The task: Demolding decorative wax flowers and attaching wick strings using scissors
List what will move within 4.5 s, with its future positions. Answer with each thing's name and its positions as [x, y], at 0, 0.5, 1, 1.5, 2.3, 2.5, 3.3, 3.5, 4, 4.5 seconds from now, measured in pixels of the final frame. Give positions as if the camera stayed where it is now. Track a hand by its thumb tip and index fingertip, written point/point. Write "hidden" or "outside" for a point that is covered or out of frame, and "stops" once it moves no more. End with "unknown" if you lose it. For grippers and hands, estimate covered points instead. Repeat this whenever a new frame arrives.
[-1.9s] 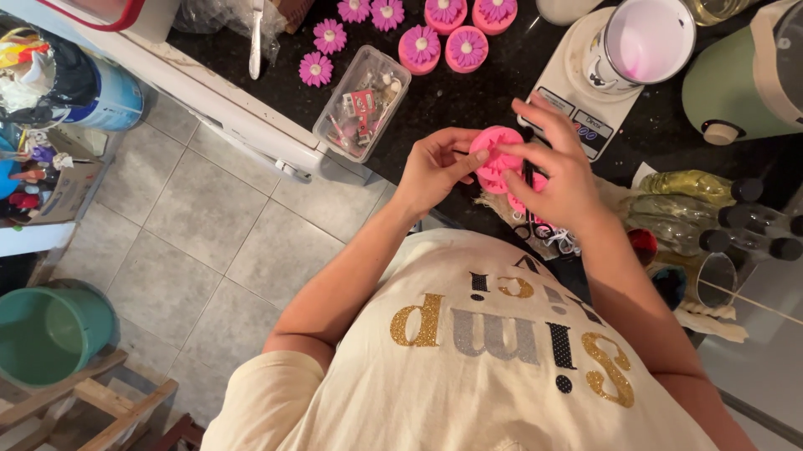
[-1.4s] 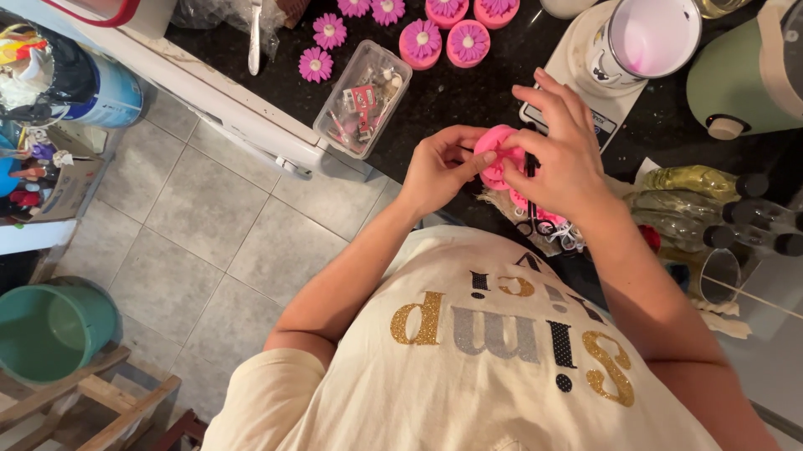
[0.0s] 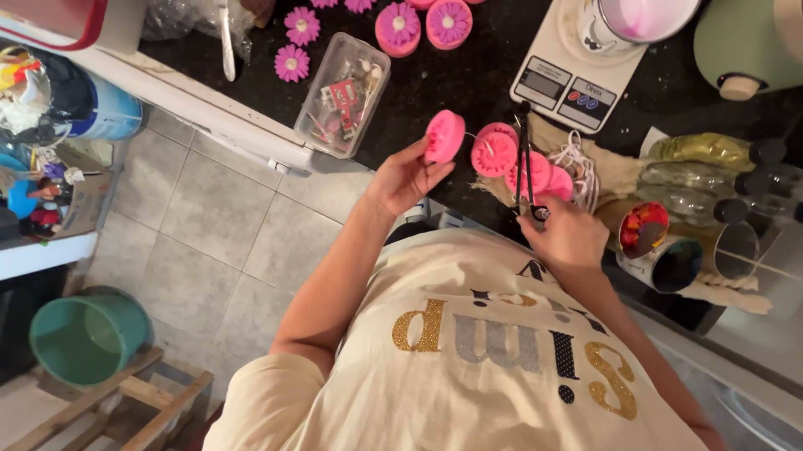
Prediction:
pink silicone flower mold: [444, 137] [423, 143] [411, 129] [409, 132] [417, 144] [417, 144] [421, 126] [382, 94] [423, 107] [428, 80]
black wick-trimming scissors: [524, 165] [528, 162] [542, 151] [460, 203] [458, 199] [459, 198] [495, 193] [531, 172] [540, 153] [525, 131]
left hand: [426, 139]/[435, 138] [413, 144]/[425, 148] [399, 140]/[419, 136] [402, 138]/[419, 141] [408, 152]/[425, 147] [409, 153]/[427, 146] [395, 129]/[406, 126] [359, 102]/[360, 92] [406, 110]/[397, 99] [364, 147]/[296, 137]
right hand: [520, 217]/[540, 203] [514, 210]/[547, 205] [555, 203]/[567, 186] [490, 236]/[471, 238] [487, 229]/[465, 230] [487, 229]/[466, 229] [502, 239]/[491, 227] [531, 239]/[521, 224] [554, 217]/[544, 206] [549, 186]/[542, 172]

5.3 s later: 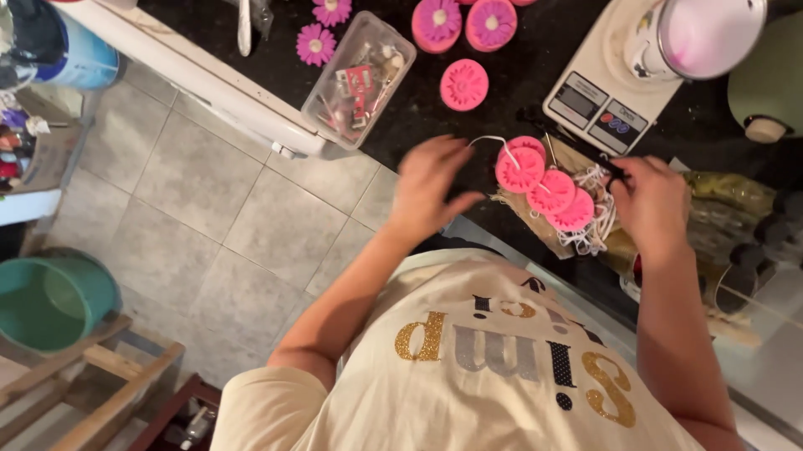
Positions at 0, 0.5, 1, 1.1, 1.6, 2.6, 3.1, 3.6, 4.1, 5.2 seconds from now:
pink silicone flower mold: [519, 169] [520, 172] [489, 168] [481, 167] [491, 158] [500, 165] [500, 161] [505, 160] [502, 163] [495, 161]
left hand: [479, 193]/[465, 146] [514, 195]/[536, 156] [520, 200]/[498, 122] [505, 192]/[491, 122] [472, 157]/[485, 150] [480, 165]/[493, 164] [479, 161]/[491, 158] [495, 176]/[490, 163] [499, 181]/[497, 174] [511, 189]/[494, 131]
right hand: [619, 181]/[612, 161] [538, 191]/[554, 140] [521, 184]/[533, 178] [518, 181]/[533, 179] [496, 183]/[504, 165] [494, 183]/[503, 175] [499, 181]/[506, 171] [517, 182]/[535, 159] [510, 189]/[532, 171] [513, 178]/[524, 158]

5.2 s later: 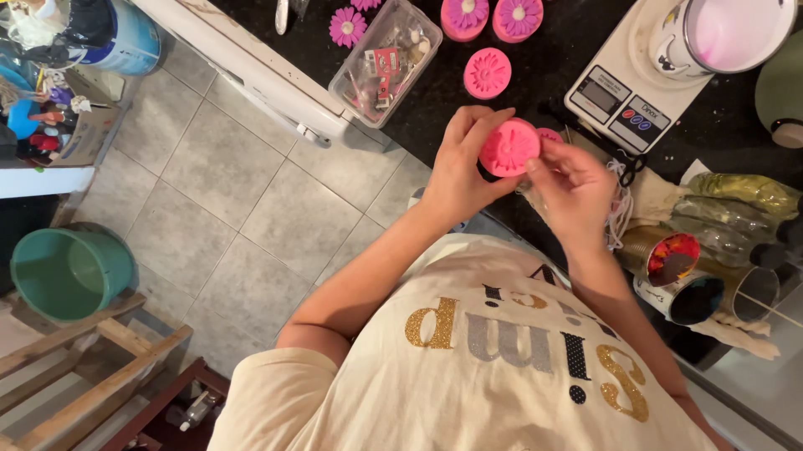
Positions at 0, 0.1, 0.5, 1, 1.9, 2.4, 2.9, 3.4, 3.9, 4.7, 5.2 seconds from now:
pink silicone flower mold: [511, 148] [513, 148] [514, 148] [514, 149] [457, 142] [451, 143] [456, 146] [458, 151] [459, 151] [446, 102] [442, 97]
black wick-trimming scissors: [606, 147] [606, 147] [606, 147] [606, 147] [605, 148] [621, 147] [507, 209] [503, 204] [511, 206] [616, 156] [602, 151]
left hand: [523, 170]/[511, 109] [527, 170]/[513, 110] [531, 175]/[509, 115] [532, 178]/[514, 132] [469, 138]/[475, 133] [458, 119]/[475, 140] [456, 122]/[475, 151] [455, 125]/[482, 145] [453, 129]/[479, 148] [459, 116]/[437, 81] [544, 177]/[549, 117]
right hand: [526, 161]/[539, 141] [532, 158]/[541, 142] [520, 167]/[522, 150] [517, 161]/[523, 158] [634, 176]/[627, 157] [641, 181]/[649, 160] [525, 244]/[519, 233] [523, 232]/[508, 232] [530, 244]/[515, 237] [609, 213]/[616, 200] [628, 185]/[628, 162]

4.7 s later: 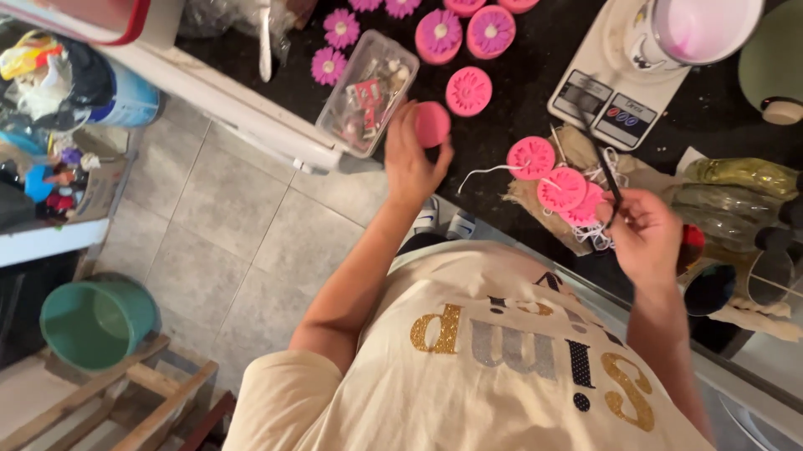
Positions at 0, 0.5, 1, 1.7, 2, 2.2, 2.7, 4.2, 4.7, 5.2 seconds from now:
pink silicone flower mold: [468, 91] [468, 91] [468, 91] [468, 91] [468, 91] [468, 91] [454, 92] [419, 128] stops
pink silicone flower mold: [429, 124] [425, 120] [425, 120] [466, 127] [513, 122] [525, 85] [533, 75] [459, 91] stops
pink silicone flower mold: [531, 159] [531, 159] [536, 157] [526, 160] [526, 160] [526, 160] [526, 160] [530, 162] [523, 167] [519, 206]
black wick-trimming scissors: [601, 157] [589, 151] stops
left hand: [442, 137]/[416, 108] [535, 183]/[531, 126] [536, 187]/[539, 125] [480, 157]/[445, 93] [522, 161]/[490, 75] [499, 128]/[474, 63] [462, 110]/[438, 65] [546, 180]/[546, 120] [527, 199]/[536, 139] [520, 214]/[528, 185]
right hand: [603, 213]/[608, 199] [620, 181]/[616, 159] [546, 167]/[565, 142] [511, 144]/[514, 130] [531, 119]/[526, 104] [533, 83]/[535, 75] [509, 100]/[547, 40] [653, 199]/[654, 170] [535, 189]/[549, 165] [520, 184]/[524, 177]

